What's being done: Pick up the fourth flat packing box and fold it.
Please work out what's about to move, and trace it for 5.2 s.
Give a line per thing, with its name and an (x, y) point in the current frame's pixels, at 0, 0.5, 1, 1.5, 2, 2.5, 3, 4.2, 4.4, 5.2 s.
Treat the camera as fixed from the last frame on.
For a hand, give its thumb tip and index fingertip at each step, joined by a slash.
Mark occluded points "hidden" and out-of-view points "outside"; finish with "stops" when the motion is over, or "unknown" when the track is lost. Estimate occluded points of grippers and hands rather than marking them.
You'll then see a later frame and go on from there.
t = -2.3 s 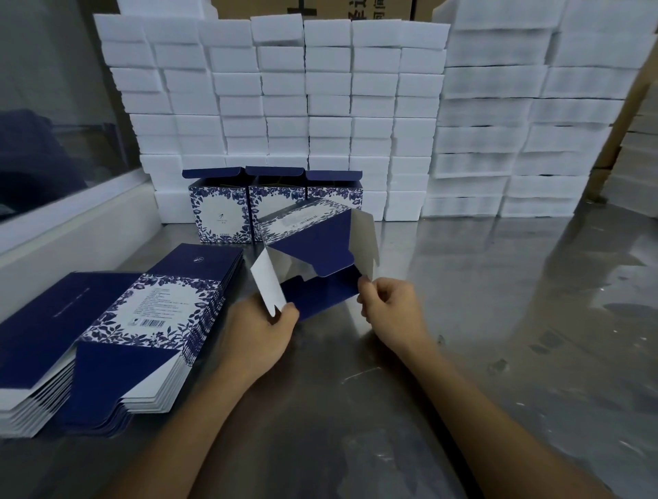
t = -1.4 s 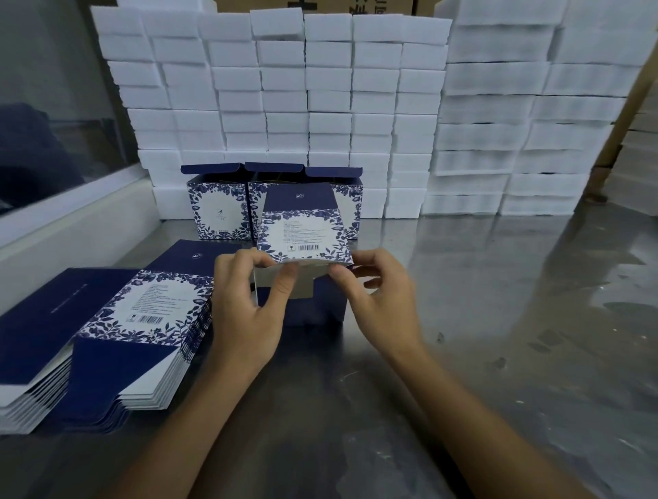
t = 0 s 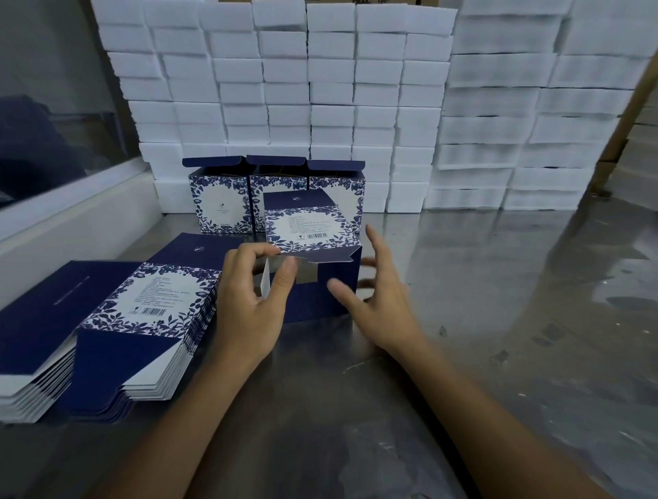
navy floral packing box: (311, 255) (325, 265) (325, 264) (325, 262) (326, 261) (315, 258) (314, 254) (311, 262) (314, 264) (314, 231)
left hand: (289, 260)/(283, 253) (290, 268)/(280, 286) (282, 263)/(273, 285) (295, 288)/(274, 309) (301, 301)/(284, 311) (289, 265)/(285, 244) (289, 258)/(290, 245) (303, 293)/(265, 249) (303, 288)/(267, 256) (256, 255)/(272, 269)
right hand: (330, 280)/(365, 225) (365, 239)/(364, 260) (358, 239)/(363, 259) (358, 239)/(360, 253) (365, 258)/(361, 243) (351, 257)/(349, 248) (316, 254)/(310, 249) (323, 289)/(348, 252) (323, 280)/(349, 268) (363, 269)/(356, 274)

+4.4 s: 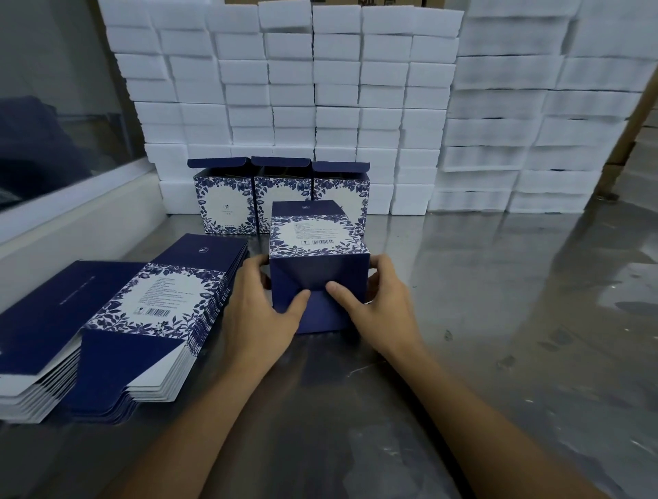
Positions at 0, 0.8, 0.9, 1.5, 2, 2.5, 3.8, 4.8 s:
navy floral packing box: (318, 265) (318, 233) (316, 237) (309, 250) (327, 267) (333, 262) (321, 253) (326, 248)
left hand: (307, 290)/(271, 258) (260, 257)/(276, 271) (264, 265)/(272, 273) (290, 272)/(275, 260) (325, 308)/(287, 292) (332, 324)/(295, 283) (332, 302)/(281, 252) (287, 257)/(280, 268)
right hand: (327, 282)/(354, 270) (368, 271)/(360, 276) (365, 278)/(352, 267) (354, 263)/(344, 244) (383, 248)/(359, 261) (391, 250)/(379, 283) (342, 274)/(332, 304) (373, 232)/(377, 227)

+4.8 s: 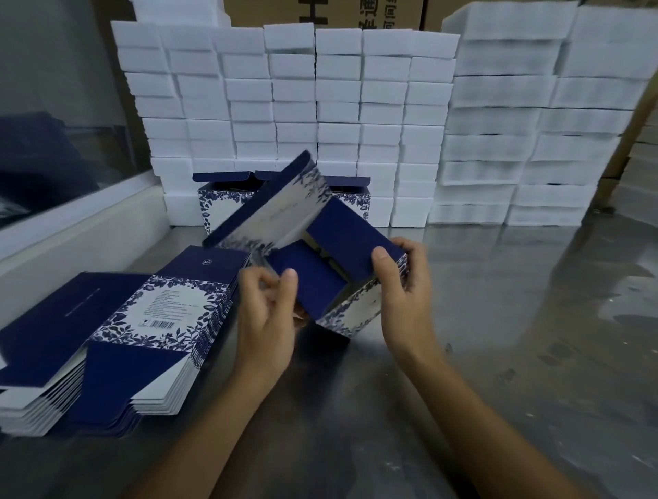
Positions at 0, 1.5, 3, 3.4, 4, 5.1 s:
navy floral packing box: (329, 262) (338, 260) (339, 291) (333, 297) (327, 291) (320, 276)
left hand: (291, 271)/(283, 282) (313, 295)/(308, 332) (298, 281)/(286, 234) (296, 277)/(297, 263) (301, 280)/(299, 269) (287, 294)/(281, 279)
right hand: (375, 248)/(378, 242) (354, 259)/(380, 242) (393, 248)/(374, 250) (357, 263)/(351, 261) (328, 275)/(325, 265) (325, 311)/(364, 256)

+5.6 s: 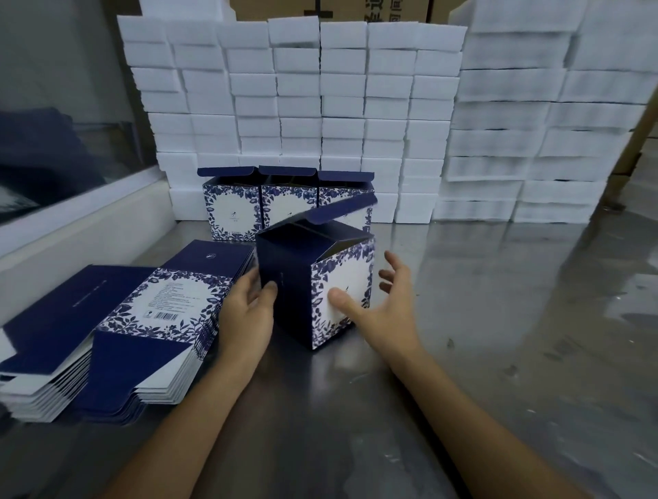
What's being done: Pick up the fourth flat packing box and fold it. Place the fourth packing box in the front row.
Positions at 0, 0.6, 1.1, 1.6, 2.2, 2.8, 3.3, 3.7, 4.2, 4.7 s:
navy floral packing box: (316, 276) (321, 282) (325, 284) (328, 279) (332, 281) (334, 269) (407, 244) (405, 221) (394, 208) (394, 208)
left hand: (271, 281)/(272, 263) (282, 257)/(271, 224) (289, 267)/(287, 248) (297, 269)/(300, 260) (301, 279)/(300, 256) (314, 291)/(302, 239) (230, 285)/(217, 274) (241, 302)/(215, 283) (235, 295)/(213, 280) (226, 297)/(207, 285)
right hand: (329, 292)/(377, 251) (375, 251)/(371, 226) (360, 261)/(368, 239) (318, 268)/(312, 258) (364, 268)/(363, 252) (329, 288)/(324, 251) (382, 264)/(390, 223) (382, 240)/(394, 201) (348, 264)/(356, 255) (355, 293)/(358, 287)

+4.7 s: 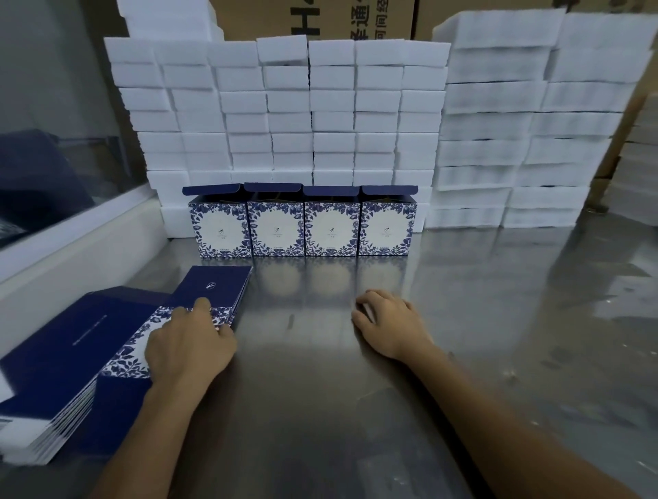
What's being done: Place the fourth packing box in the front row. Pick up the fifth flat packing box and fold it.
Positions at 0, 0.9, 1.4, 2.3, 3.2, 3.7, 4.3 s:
navy floral packing box: (132, 335) (186, 278) (291, 287) (364, 302) (346, 290) (335, 294) (309, 266)
left hand: (224, 319)/(203, 308) (272, 322)/(292, 306) (349, 334)/(350, 306) (280, 319)/(293, 300) (303, 290)/(315, 286) (260, 309)/(263, 289) (294, 312)/(294, 306)
right hand: (354, 308)/(357, 301) (340, 294)/(332, 302) (344, 300)/(330, 303) (453, 270)/(401, 267) (379, 265)/(349, 251) (440, 266)/(397, 262) (315, 318)/(345, 255)

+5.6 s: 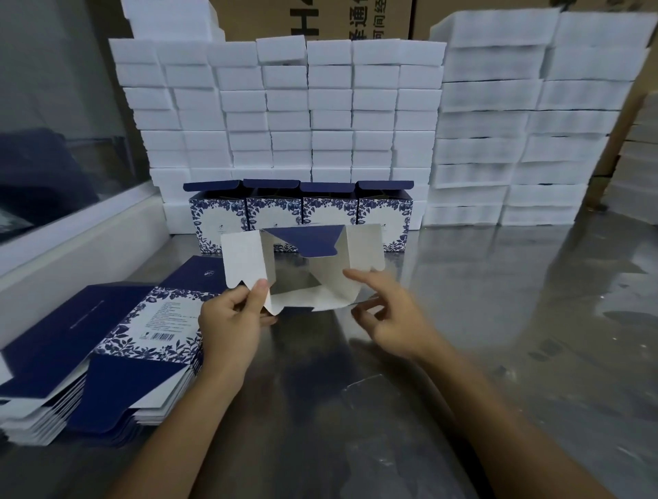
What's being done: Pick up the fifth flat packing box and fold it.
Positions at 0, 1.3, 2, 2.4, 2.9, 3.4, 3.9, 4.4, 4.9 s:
navy floral packing box: (305, 268) (306, 275) (306, 270) (313, 273) (307, 271) (310, 274) (312, 279) (310, 278) (331, 285)
left hand: (261, 281)/(264, 311) (302, 310)/(318, 312) (286, 312)/(291, 316) (291, 309)/(285, 324) (289, 297)/(279, 255) (289, 282)/(283, 284) (290, 293)/(284, 266) (288, 291)/(277, 264) (295, 292)/(289, 281)
right hand: (353, 309)/(337, 274) (324, 305)/(334, 341) (362, 281)/(363, 314) (362, 299)/(370, 319) (369, 269)/(347, 251) (348, 278)/(351, 281) (347, 295)/(353, 312) (345, 318)/(357, 260) (364, 258)/(362, 276)

